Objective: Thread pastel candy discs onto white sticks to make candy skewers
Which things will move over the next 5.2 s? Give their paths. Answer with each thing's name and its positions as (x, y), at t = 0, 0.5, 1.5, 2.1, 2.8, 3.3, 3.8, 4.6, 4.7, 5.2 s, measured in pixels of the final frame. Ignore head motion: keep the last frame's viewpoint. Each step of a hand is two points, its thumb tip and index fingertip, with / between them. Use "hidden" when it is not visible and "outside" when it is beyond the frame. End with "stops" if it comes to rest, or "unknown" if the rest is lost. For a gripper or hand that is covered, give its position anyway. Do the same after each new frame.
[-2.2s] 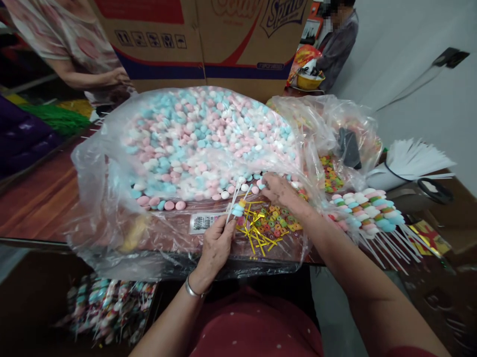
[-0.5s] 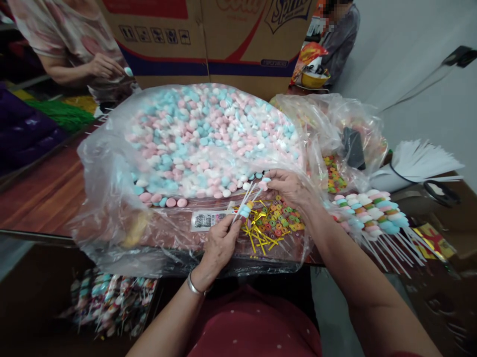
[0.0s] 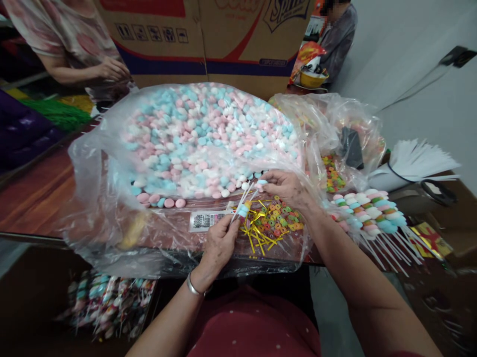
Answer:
pink and blue candy discs: (261, 185) (260, 184) (255, 189) (246, 203) (245, 200) (247, 199) (247, 199) (255, 204) stops
right hand: (259, 187)/(258, 183) (262, 182)/(260, 176) (261, 192)/(251, 183) (250, 209)/(237, 200) (274, 198)/(273, 200) (280, 189)/(274, 193) (280, 201)/(276, 205) (266, 193)/(265, 187) (266, 193)/(265, 187) (262, 202)/(254, 195)

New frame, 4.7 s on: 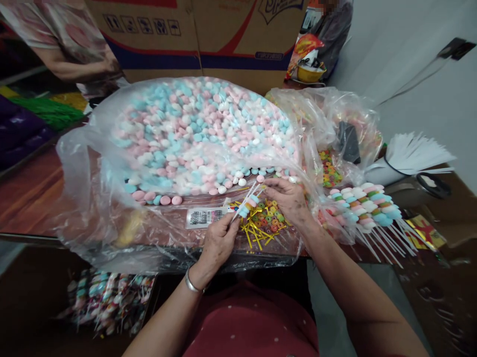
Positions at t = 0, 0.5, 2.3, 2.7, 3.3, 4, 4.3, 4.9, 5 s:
pair of white sticks: (243, 202) (241, 201) (232, 200) (231, 200) (232, 200) (234, 199) stops
pink and blue candy discs: (252, 200) (250, 199) (243, 195) stops
right hand: (263, 189)/(261, 183) (259, 198)/(250, 191) (262, 175)/(261, 177) (261, 174)/(258, 177) (258, 178)/(254, 179) (255, 176)/(254, 172) (257, 181)/(257, 176) (255, 181)/(255, 176) (253, 183)/(251, 177)

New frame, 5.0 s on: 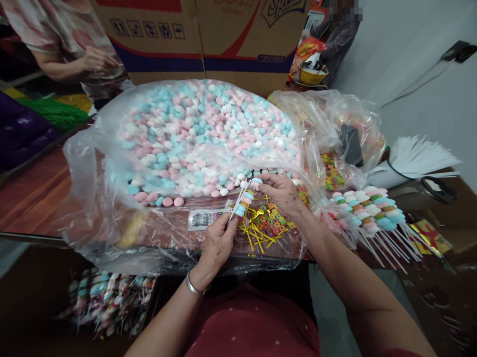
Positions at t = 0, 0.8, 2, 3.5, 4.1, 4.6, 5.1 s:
pastel candy skewer: (244, 203) (242, 203) (251, 202) (376, 182) (395, 216) (384, 199) (384, 199)
pink and blue candy discs: (247, 197) (244, 199) (251, 202) (361, 176) hidden hidden hidden
pale pink and blue candy discs: (256, 184) (250, 191) (259, 192) (367, 167) hidden hidden hidden
right hand: (255, 185)/(253, 179) (256, 194)/(245, 185) (262, 195)/(253, 180) (349, 196)/(343, 177) (396, 206)/(387, 204) (384, 187)/(382, 178) (239, 206)/(241, 212)

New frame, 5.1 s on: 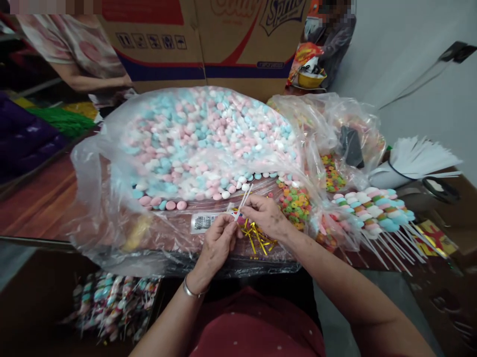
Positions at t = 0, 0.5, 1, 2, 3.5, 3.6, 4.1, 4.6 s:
pair of white sticks: (242, 203) (239, 209) (233, 205) (234, 207) (246, 205) stops
white candy discs: hidden hidden hidden (249, 193) (264, 187) (263, 187) (260, 188) (256, 191)
left hand: (237, 221)/(235, 226) (242, 226)/(229, 231) (232, 219)/(234, 223) (234, 220)/(237, 227) (242, 222)/(243, 231) (242, 221)/(243, 232) (240, 221)/(241, 231) (240, 223)/(245, 227)
right hand: (240, 209)/(242, 215) (239, 210)/(237, 214) (240, 190)/(231, 188) (251, 195)/(246, 194) (264, 187)/(267, 184) (263, 187)/(267, 183) (261, 190)/(261, 185) (261, 195)/(254, 188)

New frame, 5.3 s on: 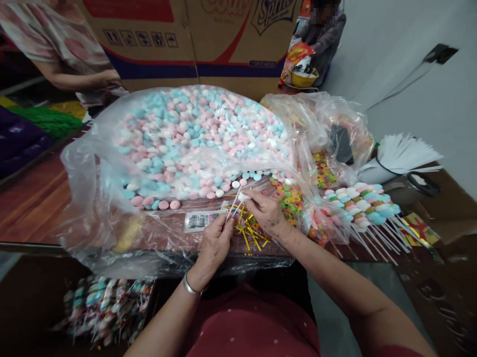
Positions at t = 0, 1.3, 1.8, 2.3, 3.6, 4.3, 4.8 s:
pair of white sticks: (235, 204) (234, 206) (236, 206) (239, 207) (241, 210) (242, 213) (244, 215)
white candy discs: (243, 196) (235, 209) (236, 209) (239, 210) (241, 213) (241, 216) (242, 218)
small colorful candy ring: hidden hidden hidden (256, 187) (257, 193) (257, 200) (260, 205)
right hand: (245, 201)/(236, 194) (266, 188)/(262, 190) (264, 191)/(263, 191) (256, 191)/(251, 189) (259, 193)/(252, 190) (260, 203)/(255, 204) (263, 209)/(258, 209)

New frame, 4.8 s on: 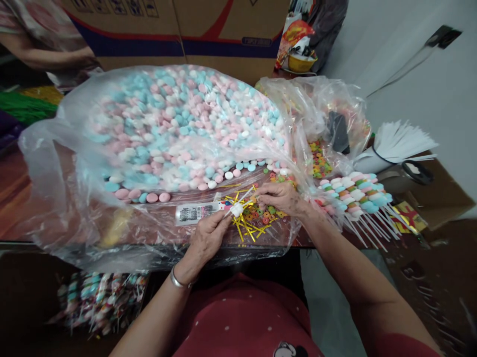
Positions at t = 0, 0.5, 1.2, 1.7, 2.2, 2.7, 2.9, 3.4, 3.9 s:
pair of white sticks: (238, 206) (240, 207) (231, 202) (227, 197) (222, 197) (223, 196) (223, 196) (225, 196) (227, 197)
white candy discs: (236, 209) (239, 211) (232, 205) (227, 200) (223, 200) (224, 199) (223, 199) (226, 199) (228, 199)
small colorful candy ring: (254, 195) (252, 200) (236, 199) (232, 193) (227, 192) (229, 191) (228, 192) (231, 192) (233, 192)
left hand: (231, 218)/(235, 220) (232, 219)/(238, 218) (228, 214)/(229, 224) (223, 211)/(225, 220) (221, 210)/(223, 218) (221, 209)/(224, 217) (221, 210)/(224, 218) (223, 210)/(226, 218) (225, 210)/(226, 220)
right hand: (257, 200)/(252, 200) (254, 203)/(249, 203) (276, 177)/(273, 179) (254, 166)/(253, 166) (240, 167)/(236, 164) (238, 174)/(234, 173) (237, 175)/(233, 176) (243, 170)/(243, 165) (245, 172)/(246, 166)

